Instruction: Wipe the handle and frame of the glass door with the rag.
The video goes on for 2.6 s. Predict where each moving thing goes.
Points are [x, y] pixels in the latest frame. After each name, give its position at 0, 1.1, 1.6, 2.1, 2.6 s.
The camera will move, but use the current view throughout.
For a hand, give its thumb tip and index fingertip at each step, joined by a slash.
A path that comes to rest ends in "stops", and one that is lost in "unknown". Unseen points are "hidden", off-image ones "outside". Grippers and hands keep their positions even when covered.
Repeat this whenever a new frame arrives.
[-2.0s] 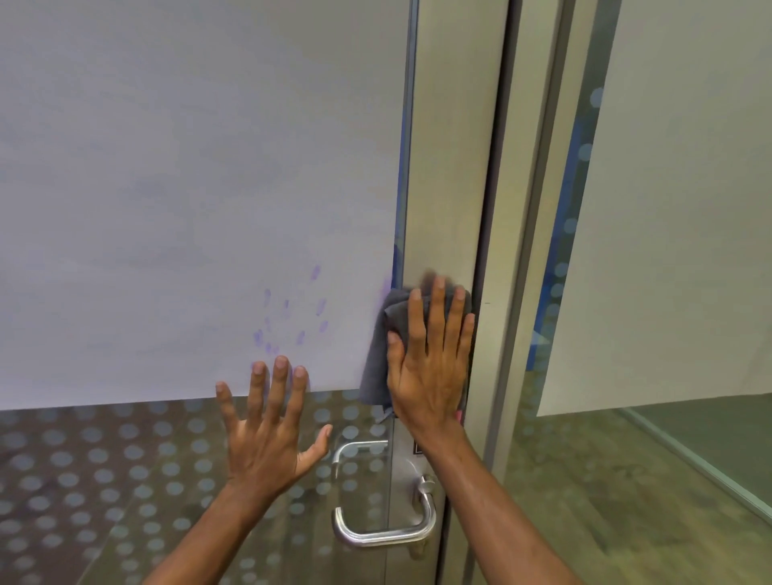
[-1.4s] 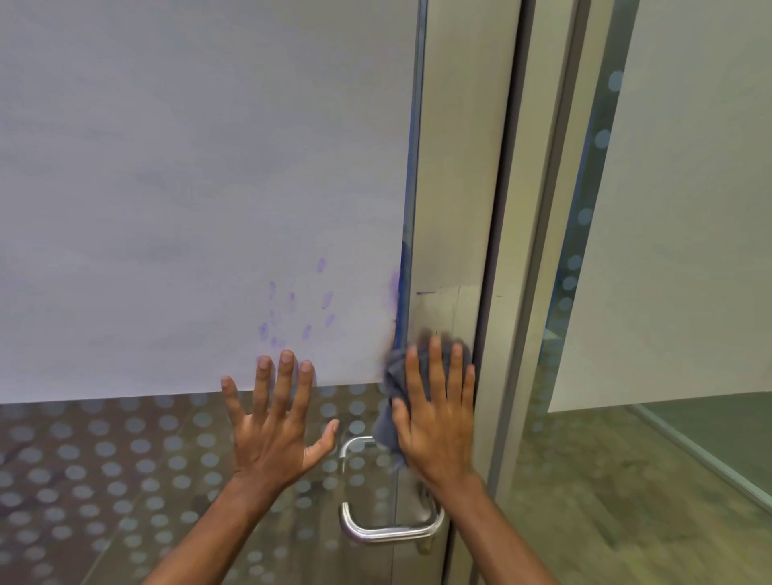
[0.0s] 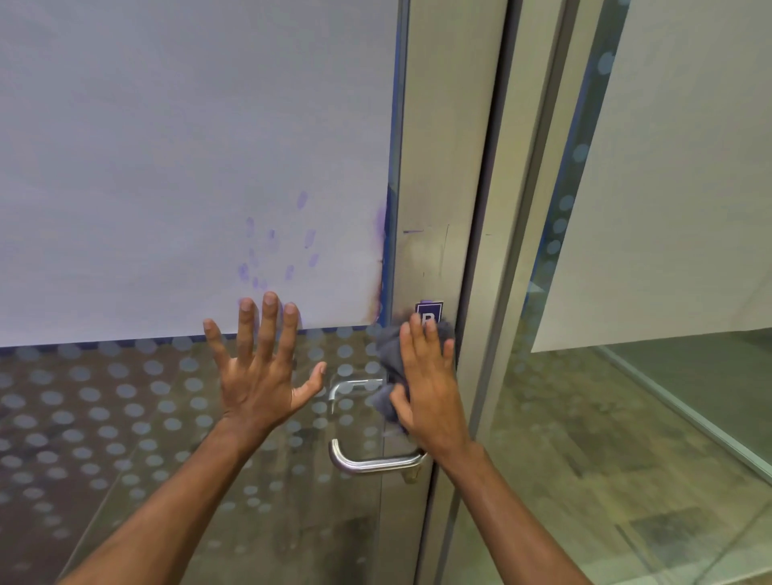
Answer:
gray and pink rag: [405, 368] [411, 450] [410, 458] [371, 489] [326, 524]
right hand: [402, 390]/[409, 330] [411, 472]/[413, 432] [416, 452]/[422, 417] unknown

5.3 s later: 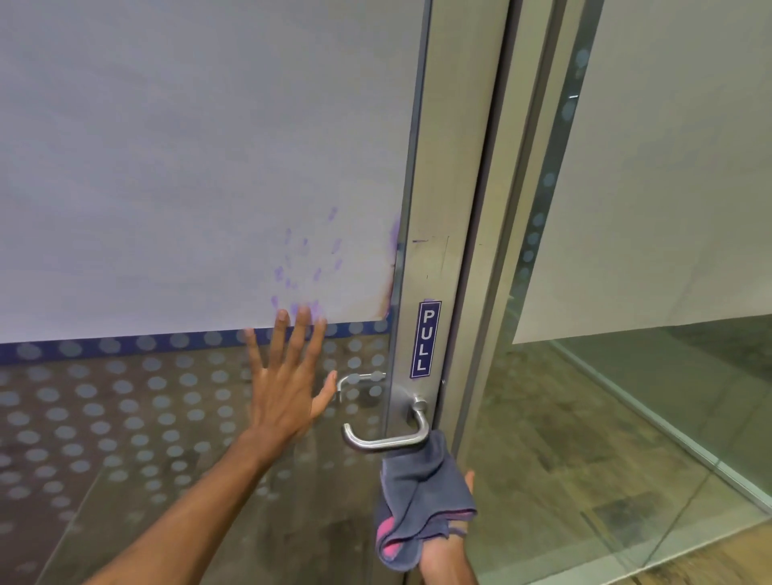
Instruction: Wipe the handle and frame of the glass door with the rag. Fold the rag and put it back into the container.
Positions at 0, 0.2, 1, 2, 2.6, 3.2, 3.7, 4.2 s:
gray and pink rag: [420, 497] [406, 523] [307, 577] outside outside outside hidden hidden
left hand: [334, 367]/[315, 313] [336, 448]/[325, 402] unknown
right hand: [285, 539]/[280, 536] outside [319, 511]/[308, 488] [525, 541]/[507, 533] outside unknown

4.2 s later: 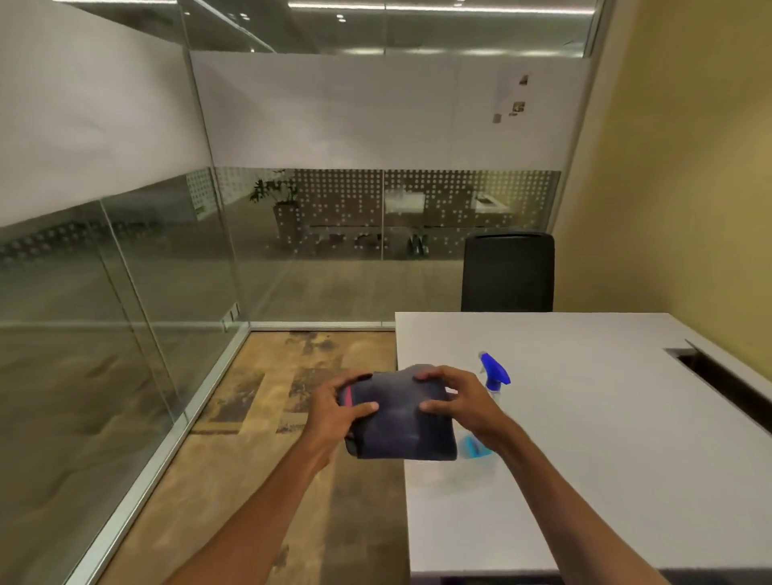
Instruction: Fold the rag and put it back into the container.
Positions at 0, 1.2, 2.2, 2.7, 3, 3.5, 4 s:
gray and pink rag: [399, 416] [429, 403] [450, 420] [445, 431] [443, 438] [446, 444] [445, 448]
left hand: [377, 414]/[369, 375] [419, 410]/[425, 393] [446, 433]/[422, 391] [446, 443]/[422, 405] unknown
right hand: [418, 400]/[416, 379] [439, 356]/[442, 354] [458, 418]/[454, 404] [454, 424]/[448, 420] [453, 432]/[448, 429] [451, 444]/[451, 437] [456, 460]/[428, 421]

